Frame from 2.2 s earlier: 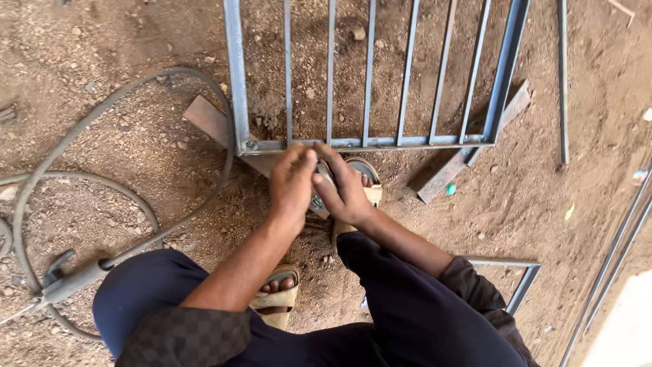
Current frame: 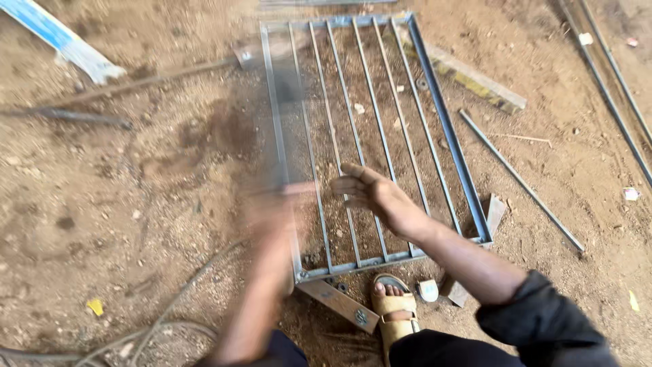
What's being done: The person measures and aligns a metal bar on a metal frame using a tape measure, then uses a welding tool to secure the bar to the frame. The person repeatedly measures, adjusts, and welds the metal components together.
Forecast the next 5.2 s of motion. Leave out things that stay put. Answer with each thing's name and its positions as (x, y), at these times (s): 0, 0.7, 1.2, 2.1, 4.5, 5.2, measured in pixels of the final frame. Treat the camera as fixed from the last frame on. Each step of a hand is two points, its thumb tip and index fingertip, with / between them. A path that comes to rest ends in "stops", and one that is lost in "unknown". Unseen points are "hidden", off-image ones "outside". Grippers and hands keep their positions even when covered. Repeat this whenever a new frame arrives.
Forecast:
small blue and white tape measure: (429, 291) (429, 291) (429, 291) (423, 275) (409, 232) (479, 292)
welding electrode holder with cable: (280, 112) (535, 230) outside (553, 282) stops
left hand: (286, 212)/(287, 209) (261, 310)/(254, 303) (255, 355)/(248, 359) (395, 231)/(392, 227) (327, 208)/(321, 208) (319, 211)/(308, 216)
right hand: (380, 187)/(353, 176) outside (618, 293)/(640, 300) (422, 280)/(426, 263) (397, 233)/(413, 232) (462, 280)/(466, 286)

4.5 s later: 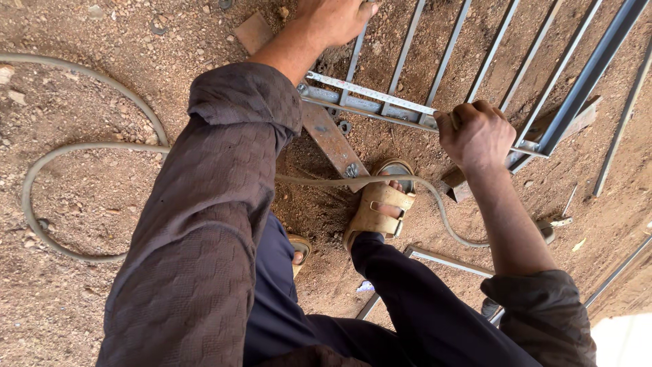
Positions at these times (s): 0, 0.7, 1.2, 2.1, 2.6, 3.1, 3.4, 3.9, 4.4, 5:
small blue and white tape measure: (454, 120) (478, 214) (510, 178) (413, 124) (405, 126) (407, 127) (402, 127) (423, 153) (444, 153) (432, 118)
left hand: (373, 8)/(364, 1) (356, 13)/(335, 7) (484, 181)/(478, 133) (380, 104)/(369, 104) (390, 101)/(376, 113) (394, 103)/(377, 112) (395, 103)/(378, 111) (410, 137)/(401, 140) (411, 134)/(414, 136) (381, 144)/(384, 149)
right hand: (439, 114)/(458, 125) (458, 198)/(456, 201) (499, 149)/(476, 143) (528, 151)/(530, 151) (509, 152)/(512, 154) (510, 151)/(513, 152) (506, 149)/(510, 150) (531, 133)/(541, 135) (423, 147)/(422, 135) (422, 105)/(426, 111)

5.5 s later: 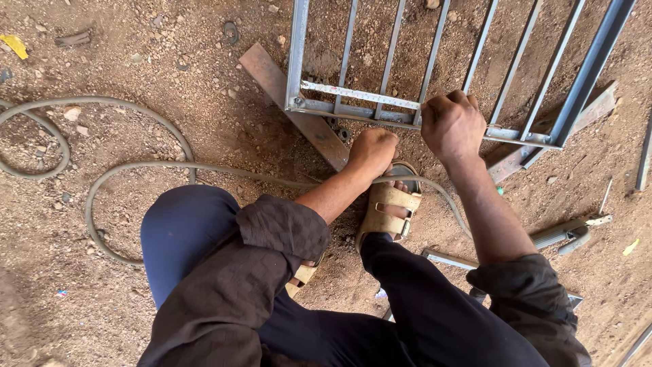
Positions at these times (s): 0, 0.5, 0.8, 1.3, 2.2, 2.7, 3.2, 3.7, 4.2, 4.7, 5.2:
small blue and white tape measure: (432, 110) (433, 118) (494, 168) (436, 244) stops
welding electrode holder with cable: (560, 234) (560, 234) (560, 234) (566, 256) (528, 181) (472, 155) (454, 167) (458, 162) (460, 160) (468, 162) (446, 143)
left hand: (393, 140)/(397, 144) (402, 138)/(405, 146) (382, 80)/(389, 84) (409, 66)/(414, 61) outside outside unknown
right hand: (427, 106)/(432, 110) (429, 109)/(433, 115) (479, 160)/(478, 159) (587, 247)/(584, 258) (516, 214)/(553, 163) (455, 194)/(487, 136) (443, 201)/(465, 143) (451, 191)/(467, 140) (453, 190)/(476, 142) (451, 194)/(479, 142) (441, 186)/(456, 123)

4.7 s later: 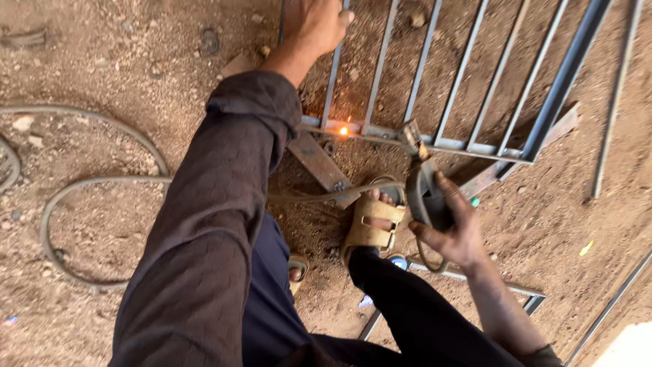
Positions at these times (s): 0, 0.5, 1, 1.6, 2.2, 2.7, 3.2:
welding electrode holder with cable: (428, 194) (407, 177) (413, 168) (413, 167) (419, 170) (517, 235) (534, 261)
left hand: (352, 15)/(333, 15) (347, 10)/(335, 10) (347, 18)/(327, 29) (346, 24)/(328, 34) (344, 23)/(326, 35) unknown
right hand: (411, 226)/(438, 175) (402, 220)/(416, 158) (416, 203)/(420, 149) (413, 206)/(417, 150) (425, 201)/(426, 157) (542, 227)/(533, 225) (416, 266)/(416, 260)

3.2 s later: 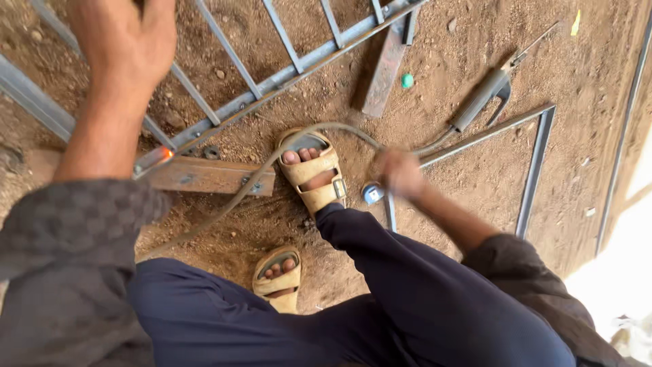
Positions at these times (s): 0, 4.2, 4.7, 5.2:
small blue and white tape measure: (373, 193) (362, 121) (384, 176) (384, 176)
welding electrode holder with cable: (483, 98) (483, 98) (479, 111) (480, 91)
right hand: (379, 175)/(377, 169) (346, 106)/(332, 100) (482, 103)/(496, 118) (511, 83)/(493, 89)

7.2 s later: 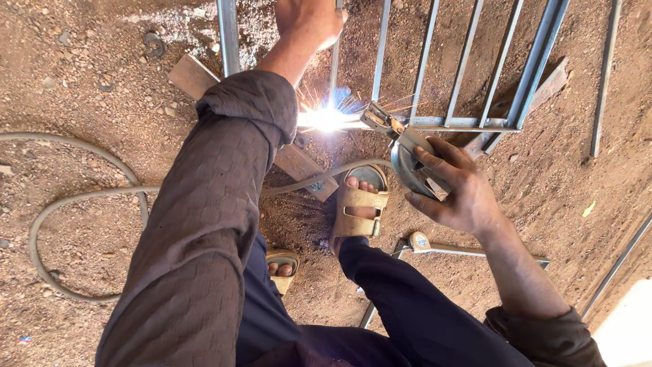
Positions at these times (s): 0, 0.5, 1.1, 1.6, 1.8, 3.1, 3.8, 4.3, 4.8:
welding electrode holder with cable: (416, 161) (415, 158) (417, 160) (418, 159) (418, 159) (499, 218) (498, 234) (505, 235) (505, 235)
right hand: (411, 197)/(422, 149) (408, 195)/(419, 148) (408, 196)/(420, 150) (410, 195)/(419, 151) (410, 194)/(418, 149) (512, 210)/(512, 213) (481, 231)/(512, 227) (416, 242)/(424, 234) (395, 251)/(410, 240)

